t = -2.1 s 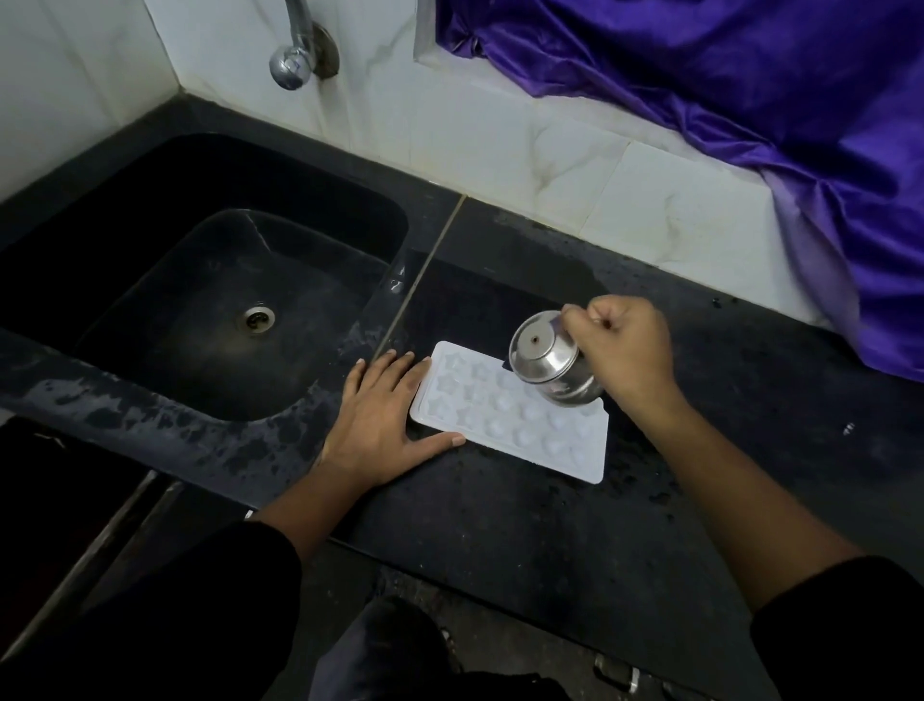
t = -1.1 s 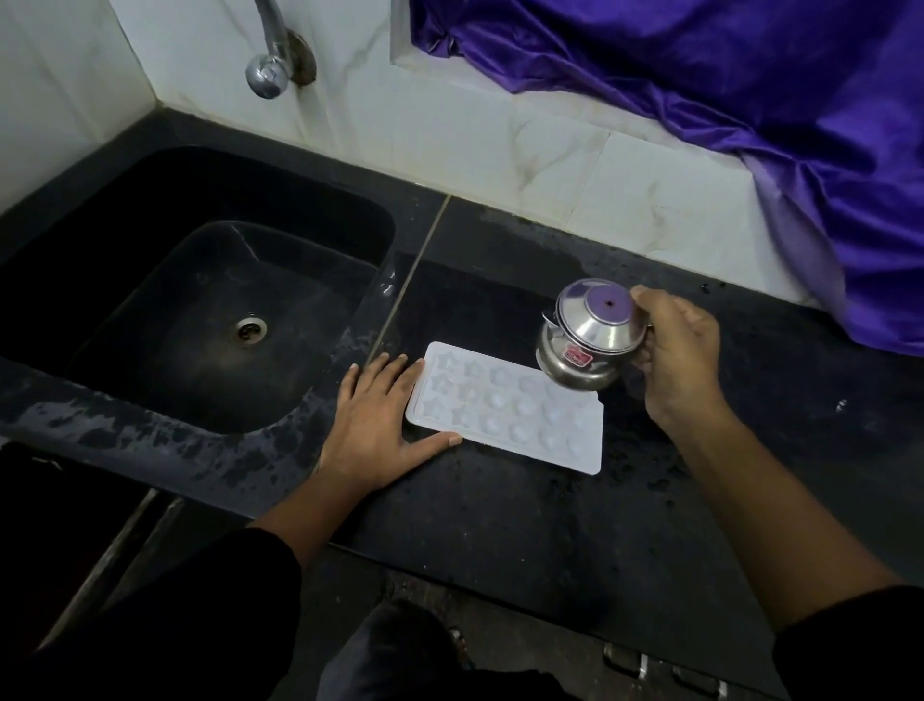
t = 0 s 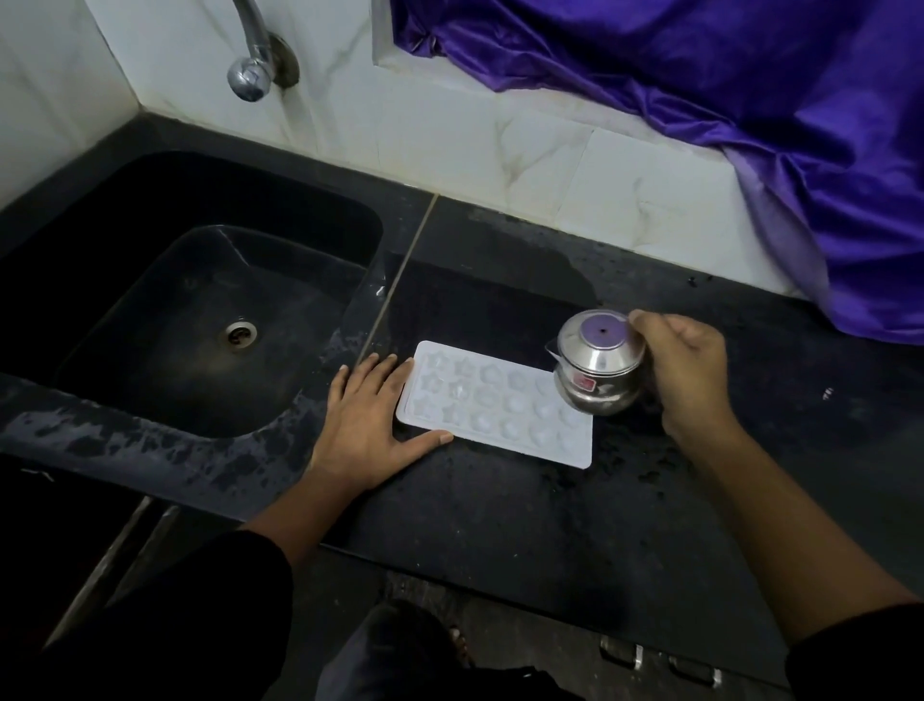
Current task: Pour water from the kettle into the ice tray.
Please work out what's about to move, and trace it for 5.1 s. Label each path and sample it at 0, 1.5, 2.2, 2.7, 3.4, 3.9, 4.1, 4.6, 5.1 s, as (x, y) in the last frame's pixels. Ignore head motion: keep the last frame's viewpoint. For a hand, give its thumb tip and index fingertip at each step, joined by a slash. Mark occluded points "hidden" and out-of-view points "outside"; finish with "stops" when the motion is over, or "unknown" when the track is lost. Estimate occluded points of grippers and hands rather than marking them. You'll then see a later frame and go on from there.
small steel kettle: (599, 363) (650, 380) (607, 390) (678, 387) (630, 400) (699, 413) (673, 424) (630, 426) (679, 414)
right hand: (635, 315)/(633, 348) (686, 331)/(694, 371) (620, 344)/(649, 382) (716, 343)/(724, 388) (640, 353)/(673, 392) (742, 372)/(745, 410) (696, 377)/(733, 424) (642, 381)/(674, 421) (716, 369)/(740, 421)

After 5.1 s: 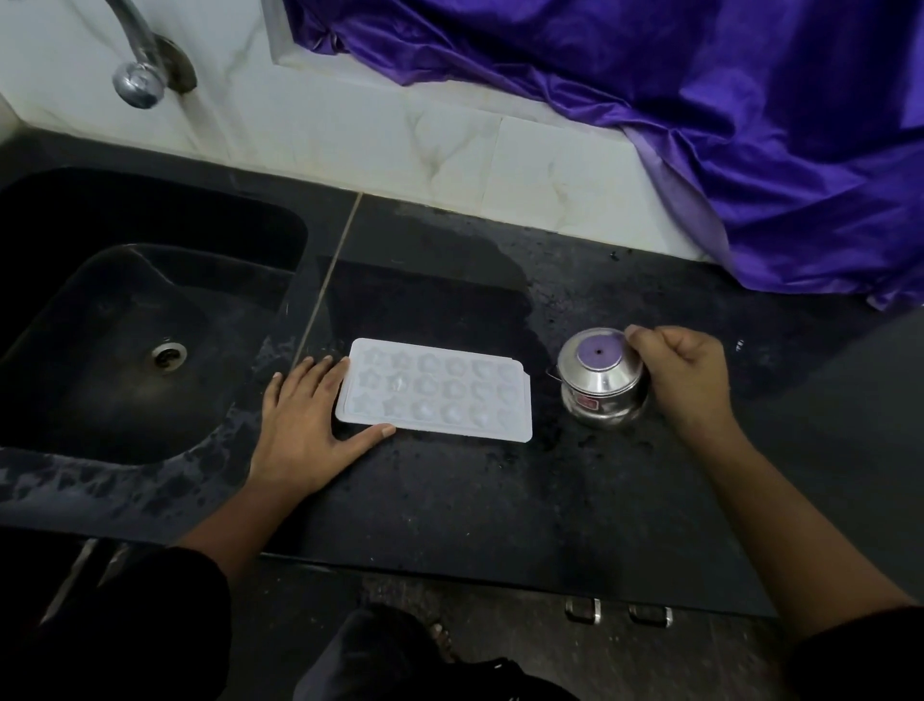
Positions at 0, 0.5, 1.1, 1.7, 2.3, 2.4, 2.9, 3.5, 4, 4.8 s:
small steel kettle: (602, 377) (520, 390) (575, 368) (484, 382) (531, 352) (509, 355) (448, 374) (492, 342) (412, 366) (404, 332)
right hand: (629, 330)/(655, 375) (522, 347)/(557, 376) (599, 320)/(630, 363) (487, 337)/(522, 366) (550, 303)/(586, 342) (523, 303)/(564, 339) (447, 331)/(482, 357) (505, 287)/(544, 325) (407, 321)/(444, 348) (401, 283)/(442, 309)

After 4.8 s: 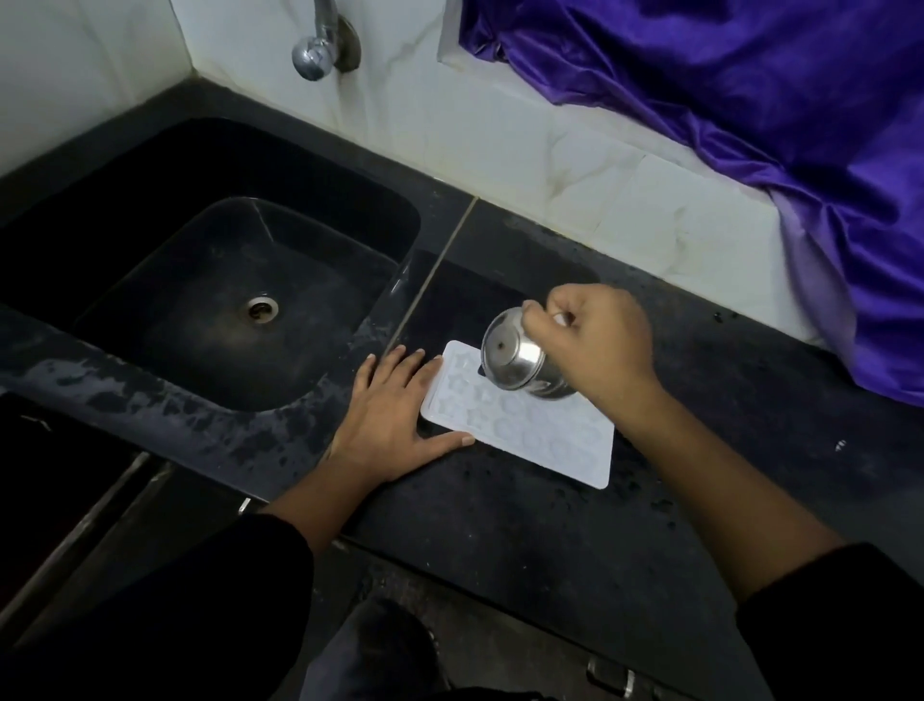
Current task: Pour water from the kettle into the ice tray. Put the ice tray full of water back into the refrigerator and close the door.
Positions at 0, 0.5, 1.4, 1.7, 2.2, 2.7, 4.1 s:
small steel kettle: (525, 353) (501, 366) (579, 283) (578, 275) (586, 280) (586, 280) hidden
white ice tray: (518, 413) (518, 413) (518, 413) (518, 413) (518, 413) (521, 412) outside
left hand: (472, 430)/(435, 353) (472, 431)/(435, 354) (469, 429)/(434, 356) (470, 429)/(434, 355) (464, 414)/(433, 359) (429, 386)/(430, 371) outside
right hand: (532, 303)/(567, 339) (510, 318)/(539, 351) (588, 290)/(576, 303) (580, 284)/(570, 292) (635, 400)/(631, 399) (617, 457)/(607, 436) (40, 281)/(0, 271)

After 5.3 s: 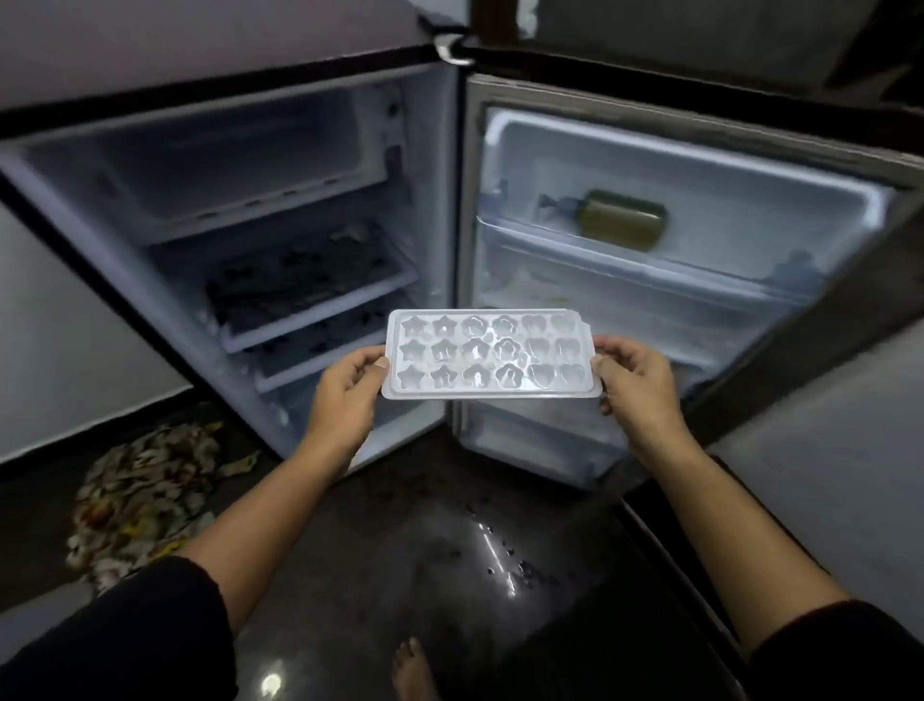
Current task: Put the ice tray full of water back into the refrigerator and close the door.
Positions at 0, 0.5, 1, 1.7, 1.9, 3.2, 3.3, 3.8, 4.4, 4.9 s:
white ice tray: (491, 353) (336, 268) (296, 212) (268, 191) (266, 188) (259, 158) stops
left hand: (377, 357)/(395, 351) (229, 290)/(241, 277) (201, 235)/(206, 218) (183, 217)/(180, 200) (178, 216)/(170, 199) (274, 234)/(210, 190) (282, 247)/(222, 205) (374, 355)/(332, 306) (601, 378)/(576, 298) (877, 219)/(839, 112)
right hand: (590, 356)/(576, 340) (423, 237)/(401, 230) (373, 181)/(357, 176) (343, 163)/(338, 175) (343, 157)/(329, 166) (298, 202)/(309, 154) (306, 211)/(320, 169) (388, 329)/(414, 297) (659, 368)/(697, 348) outside

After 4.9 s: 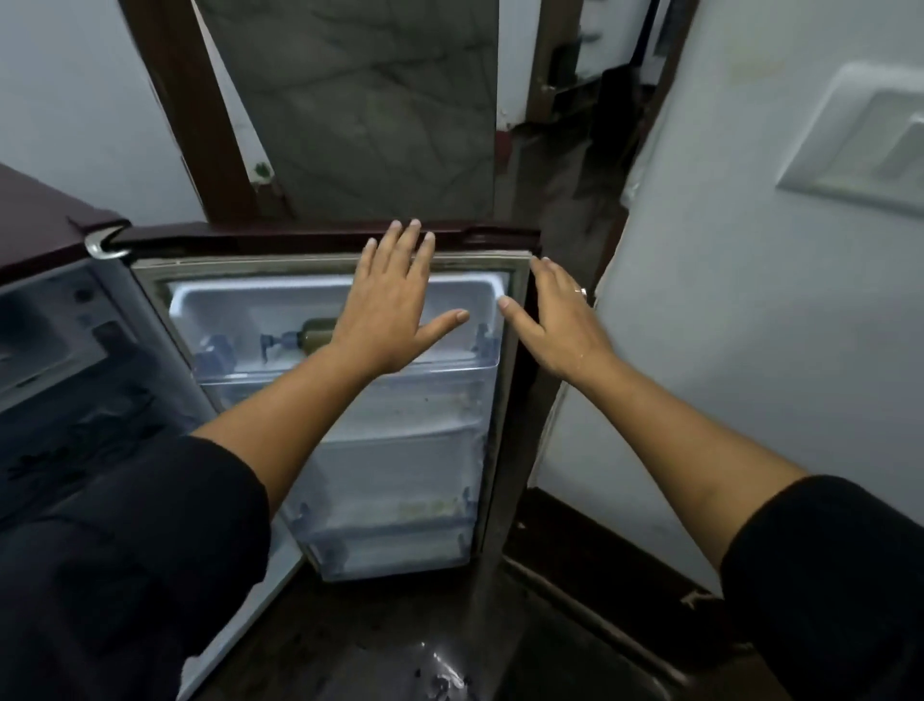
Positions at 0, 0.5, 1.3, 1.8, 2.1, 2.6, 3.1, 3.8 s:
maroon refrigerator door: (368, 412) (374, 409) (343, 501) (196, 620) (71, 659) outside outside outside
left hand: (465, 309)/(422, 238) (466, 281)/(415, 219) (360, 415)/(309, 327) outside outside outside outside outside
right hand: (501, 296)/(537, 257) (500, 271)/(529, 225) (521, 414)/(501, 379) (211, 637)/(244, 618) outside outside outside outside

